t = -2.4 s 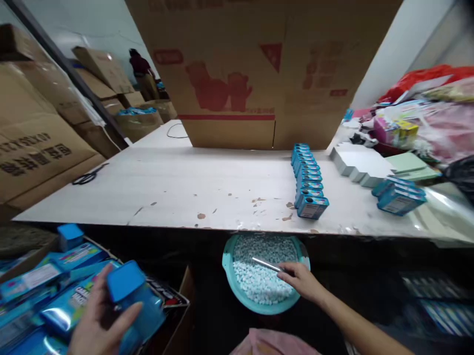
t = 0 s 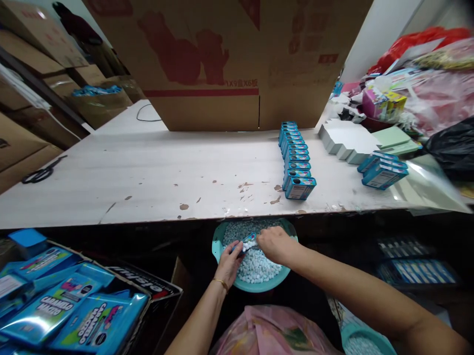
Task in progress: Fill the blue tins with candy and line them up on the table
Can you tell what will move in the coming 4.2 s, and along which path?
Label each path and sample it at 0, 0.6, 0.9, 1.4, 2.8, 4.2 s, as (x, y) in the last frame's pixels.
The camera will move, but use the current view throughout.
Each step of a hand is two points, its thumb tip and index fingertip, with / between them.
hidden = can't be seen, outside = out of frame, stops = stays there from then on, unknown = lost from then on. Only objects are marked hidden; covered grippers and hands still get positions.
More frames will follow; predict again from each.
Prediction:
blue candy tin: (243, 247) (231, 246) (230, 243) (242, 244) (242, 242) (238, 244)
left hand: (241, 243)/(239, 241) (222, 246)/(221, 243) (222, 244)/(220, 241) (239, 244)/(235, 240) (236, 244)/(233, 241) (232, 247)/(229, 242)

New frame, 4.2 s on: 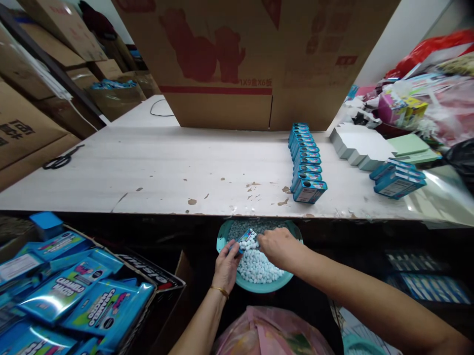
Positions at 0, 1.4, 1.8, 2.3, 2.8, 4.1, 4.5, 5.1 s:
metal scoop: (253, 244) (318, 189) (264, 165) (257, 166) (257, 231) hidden hidden (264, 249)
blue candy tin: (244, 243) (310, 197) (266, 183) (266, 168) stops
blue candy tin: (70, 286) (70, 286) (70, 286) (59, 293) (48, 290) (239, 238) (252, 251) (248, 248)
left hand: (238, 245)/(235, 240) (303, 197)/(302, 194) (183, 231)/(181, 224) (61, 307)/(7, 312) (43, 312)/outside (243, 236)/(244, 233) (252, 252)/(255, 243) (248, 246)/(251, 241)
right hand: (261, 247)/(262, 246) (323, 204)/(318, 193) (277, 181)/(274, 174) (264, 179)/(262, 172) (262, 246)/(257, 236) (289, 230)/(285, 230) (274, 243)/(268, 240) (267, 251)/(262, 251)

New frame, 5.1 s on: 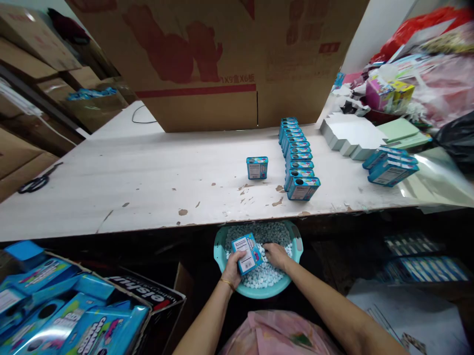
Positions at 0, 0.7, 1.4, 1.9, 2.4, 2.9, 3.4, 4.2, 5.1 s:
metal scoop: (264, 251) (258, 245) (272, 249) (261, 243) (254, 245) (271, 245) (261, 244) (257, 247) (261, 251)
blue candy tin: (247, 253) (242, 249) (239, 258) (229, 256) (246, 250) (242, 248) (232, 248) (242, 250) (238, 249)
left hand: (246, 252)/(248, 247) (241, 258)/(243, 243) (240, 255)/(237, 247) (234, 257)/(228, 245) (245, 257)/(245, 242) (244, 254)/(239, 242) (235, 255)/(230, 242) (242, 257)/(241, 243) (241, 253)/(236, 243)
right hand: (267, 254)/(261, 255) (272, 250)/(265, 242) (281, 249)/(271, 246) (274, 249)/(266, 245) (267, 243)/(262, 240) (282, 247)/(277, 245) (273, 250)/(267, 242) (272, 249)/(266, 244) (266, 255)/(262, 248)

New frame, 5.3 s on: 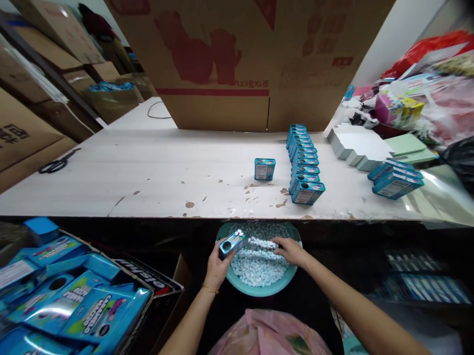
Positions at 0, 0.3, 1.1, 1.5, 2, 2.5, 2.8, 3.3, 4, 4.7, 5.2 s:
metal scoop: (264, 245) (261, 246) (267, 240) (262, 243) (293, 226) (274, 253) (266, 257) (272, 259) (265, 254) (262, 239) (261, 241)
blue candy tin: (232, 245) (240, 247) (240, 252) (249, 243) (263, 183) (263, 179) stops
blue candy tin: (106, 312) (106, 312) (106, 312) (106, 312) (106, 312) (112, 324) (101, 323) (181, 290) (230, 317) (239, 248) (245, 246)
left hand: (234, 251)/(228, 240) (240, 254)/(240, 242) (244, 258)/(238, 245) (250, 252)/(246, 239) (262, 186)/(259, 175) (119, 281)/(99, 277) (106, 307)/(88, 293) (173, 277)/(169, 260) (226, 339)/(234, 301) (239, 255)/(239, 241) (244, 255)/(243, 241)
right hand: (277, 252)/(271, 244) (275, 253)/(270, 246) (284, 246)/(280, 242) (278, 247)/(272, 242) (306, 237)/(299, 226) (284, 261)/(281, 251) (276, 264)/(273, 255) (282, 261)/(277, 256) (268, 256)/(264, 252) (275, 246)/(269, 238) (277, 240)/(274, 241)

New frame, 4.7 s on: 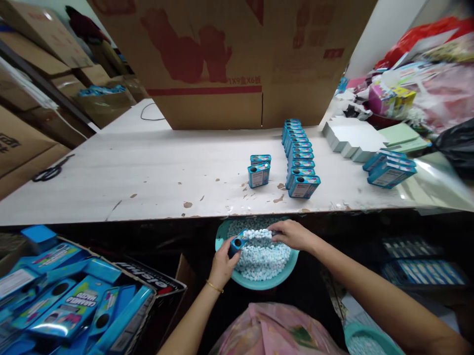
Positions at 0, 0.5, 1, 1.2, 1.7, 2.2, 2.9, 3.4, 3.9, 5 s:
metal scoop: (260, 235) (259, 236) (264, 247) (258, 241) (257, 239) (275, 240) (262, 237) (252, 241) (259, 246) (248, 243)
blue candy tin: (238, 245) (244, 242) (249, 245) (233, 242) (247, 242) (238, 244) (230, 241) (246, 243) (226, 242) (242, 244)
left hand: (238, 251)/(238, 238) (243, 251)/(242, 237) (242, 239)/(244, 237) (229, 243)/(228, 237) (247, 250)/(245, 238) (240, 244)/(236, 238) (232, 248)/(227, 238) (247, 251)/(245, 238) (225, 247)/(222, 240) (243, 251)/(241, 239)
right hand: (273, 240)/(267, 233) (274, 234)/(272, 236) (262, 250)/(260, 247) (266, 247)/(263, 240) (269, 243)/(267, 237) (284, 240)/(281, 238) (275, 242)/(270, 235) (267, 241)/(263, 241) (267, 250)/(264, 247) (262, 244)/(260, 241)

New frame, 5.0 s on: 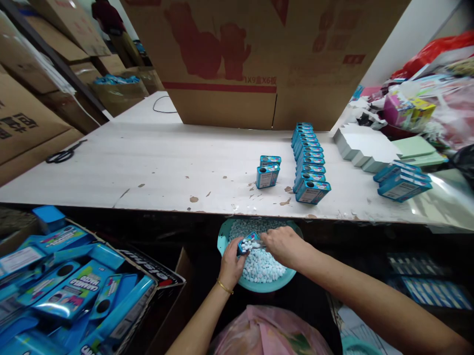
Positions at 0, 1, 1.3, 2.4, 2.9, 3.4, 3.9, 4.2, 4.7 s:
metal scoop: (253, 244) (288, 242) (276, 250) (254, 250) (266, 246) (277, 237) (279, 228) (293, 230) (276, 251)
blue candy tin: (247, 244) (246, 240) (240, 241) (245, 248) (247, 243) (250, 242) (248, 236) (264, 194) (267, 179)
left hand: (246, 251)/(245, 239) (241, 249)/(244, 233) (239, 250)/(239, 235) (243, 257)/(242, 242) (244, 253)/(244, 238) (253, 250)/(249, 237) (248, 242)/(246, 228) (263, 199)/(262, 189) (259, 199)/(255, 183)
right hand: (268, 247)/(265, 243) (300, 246)/(295, 242) (285, 252)/(280, 250) (269, 252)/(266, 250) (283, 251)/(276, 242) (292, 244)/(284, 237) (298, 236)/(289, 226) (309, 240)/(301, 230) (291, 252)/(283, 244)

